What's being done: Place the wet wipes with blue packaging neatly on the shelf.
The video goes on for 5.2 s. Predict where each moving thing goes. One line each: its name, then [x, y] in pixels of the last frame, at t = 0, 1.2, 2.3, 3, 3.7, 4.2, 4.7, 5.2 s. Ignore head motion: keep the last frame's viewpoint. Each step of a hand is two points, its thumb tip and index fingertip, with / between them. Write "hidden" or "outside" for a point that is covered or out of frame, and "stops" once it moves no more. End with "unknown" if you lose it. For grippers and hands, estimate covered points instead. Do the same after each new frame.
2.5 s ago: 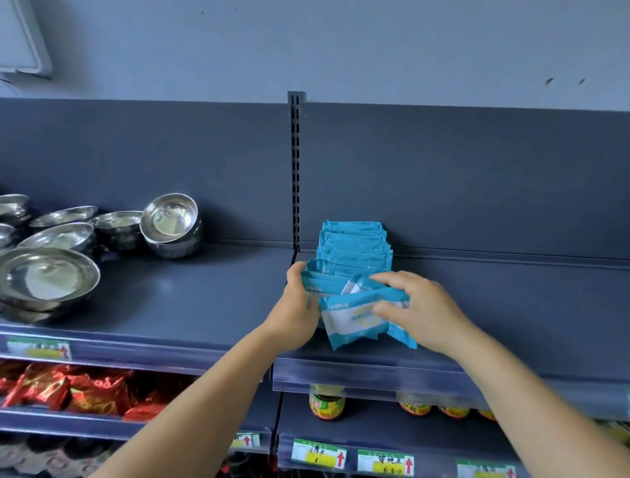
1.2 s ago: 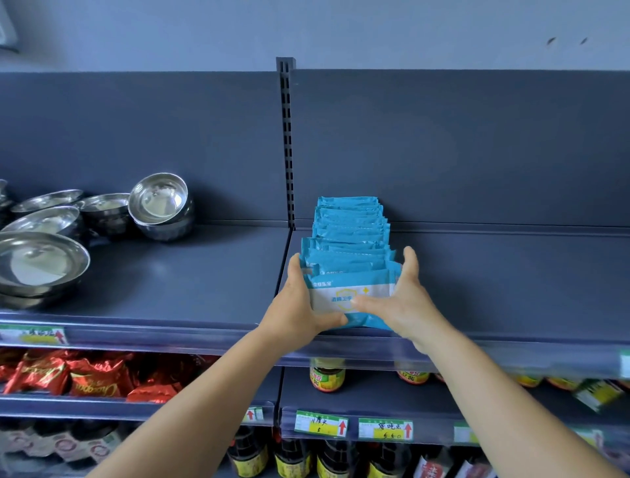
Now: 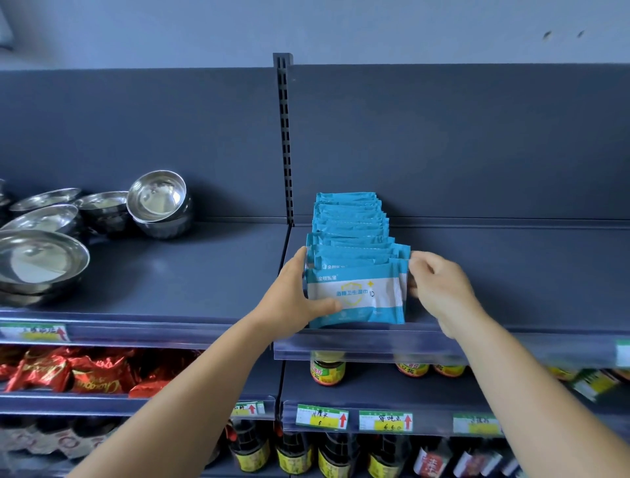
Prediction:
left hand: [345, 306]/[329, 258] [342, 311]/[328, 246] [470, 348]/[467, 283] outside unknown
right hand: [413, 259]/[398, 259] [361, 305]/[377, 253] [471, 349]/[509, 291] outside unknown

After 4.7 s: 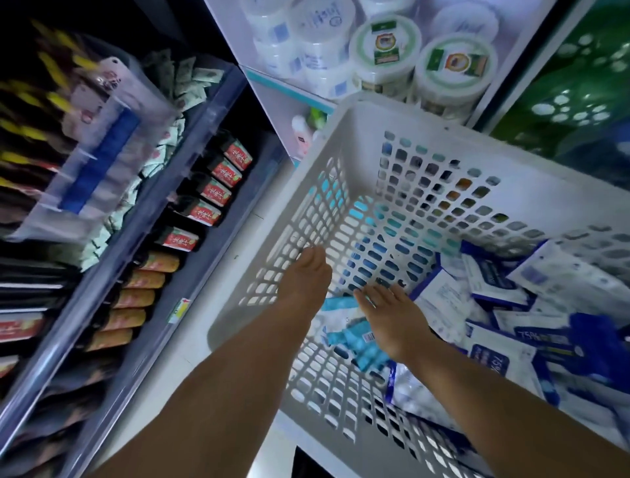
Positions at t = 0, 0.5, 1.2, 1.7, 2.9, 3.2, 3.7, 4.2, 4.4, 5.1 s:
small bunch of light blue wet wipe packs: [349, 332] [362, 291] [419, 251] hidden hidden hidden hidden hidden hidden hidden
left hand: [317, 282]/[323, 256] [320, 266]/[329, 245] [367, 282]/[381, 257] [223, 137]/[204, 79] unknown
right hand: [374, 336]/[364, 289] [374, 286]/[384, 276] [415, 241]/[418, 243] [322, 34]/[331, 98] unknown

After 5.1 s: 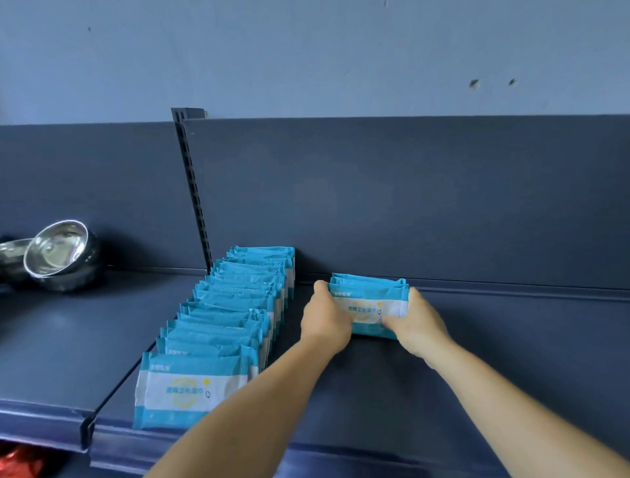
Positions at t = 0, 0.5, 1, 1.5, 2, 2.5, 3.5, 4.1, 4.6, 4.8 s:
small bunch of light blue wet wipe packs: [368, 306] [346, 267] [345, 269] [345, 273] [344, 283] [344, 281] [340, 273] [338, 270] [340, 271] [334, 275]
left hand: [341, 310]/[335, 297] [322, 278]/[317, 263] [332, 284]/[314, 266] [334, 297]/[297, 265] [344, 320]/[320, 289] [327, 305]/[313, 262] [323, 305]/[307, 268] [325, 305]/[305, 265] [324, 311]/[309, 267] [331, 312]/[324, 275]
right hand: [385, 315]/[393, 302] [364, 275]/[374, 270] [369, 271]/[378, 275] [371, 280]/[375, 281] [363, 313]/[375, 302] [373, 302]/[374, 300] [377, 283]/[376, 279] [365, 287]/[372, 273] [359, 295]/[374, 280] [359, 302]/[375, 283]

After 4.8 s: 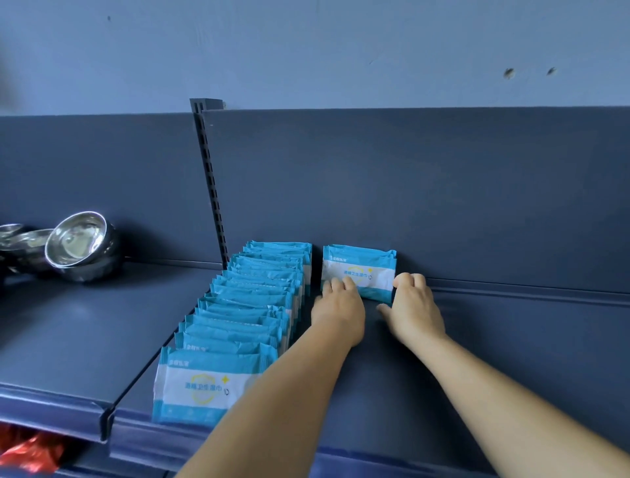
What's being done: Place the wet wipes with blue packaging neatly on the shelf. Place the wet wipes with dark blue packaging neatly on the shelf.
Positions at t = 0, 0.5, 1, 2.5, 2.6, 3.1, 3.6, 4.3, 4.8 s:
left hand: [350, 313]/[343, 274] [441, 365]/[429, 329] outside unknown
right hand: [379, 304]/[396, 284] [456, 363]/[472, 324] outside unknown

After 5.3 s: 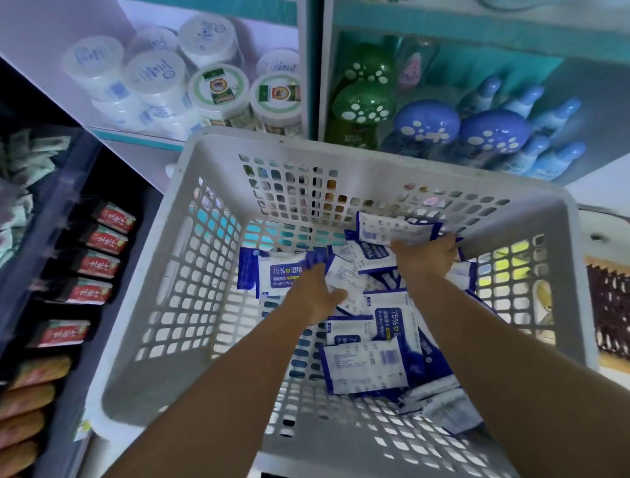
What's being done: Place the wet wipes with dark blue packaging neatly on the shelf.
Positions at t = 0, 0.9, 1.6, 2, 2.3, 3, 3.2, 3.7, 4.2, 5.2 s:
bunch of dark blue wet wipe packs: [281, 272] [281, 272] [281, 272] [281, 272] [269, 270] [281, 277] [282, 275] [274, 282] [291, 290] [279, 270]
dark blue and white wet wipe pack: [396, 231] [336, 262] [273, 299] [287, 301] hidden hidden hidden hidden hidden hidden
dark blue and white wet wipe pack: hidden hidden [352, 251] [304, 270] [305, 302] [317, 288] [318, 286] hidden hidden hidden
dark blue and white wet wipe pack: hidden hidden hidden hidden hidden hidden hidden [359, 257] [354, 252] [337, 222]
left hand: [344, 289]/[318, 260] [340, 271]/[342, 265] [254, 288]/[248, 289] [257, 257]/[264, 276] [285, 289]/[263, 285] [319, 306]/[293, 292] [301, 302]/[299, 296] [249, 257]/[262, 260] [285, 310]/[292, 238] [292, 293]/[258, 253]
right hand: [396, 241]/[447, 234] [352, 262]/[348, 258] [362, 233]/[365, 247] [279, 293]/[283, 288] [326, 277]/[315, 252] [369, 272]/[366, 270] [360, 282]/[368, 253] [346, 316]/[311, 288] [324, 260]/[329, 230] [350, 233]/[357, 223]

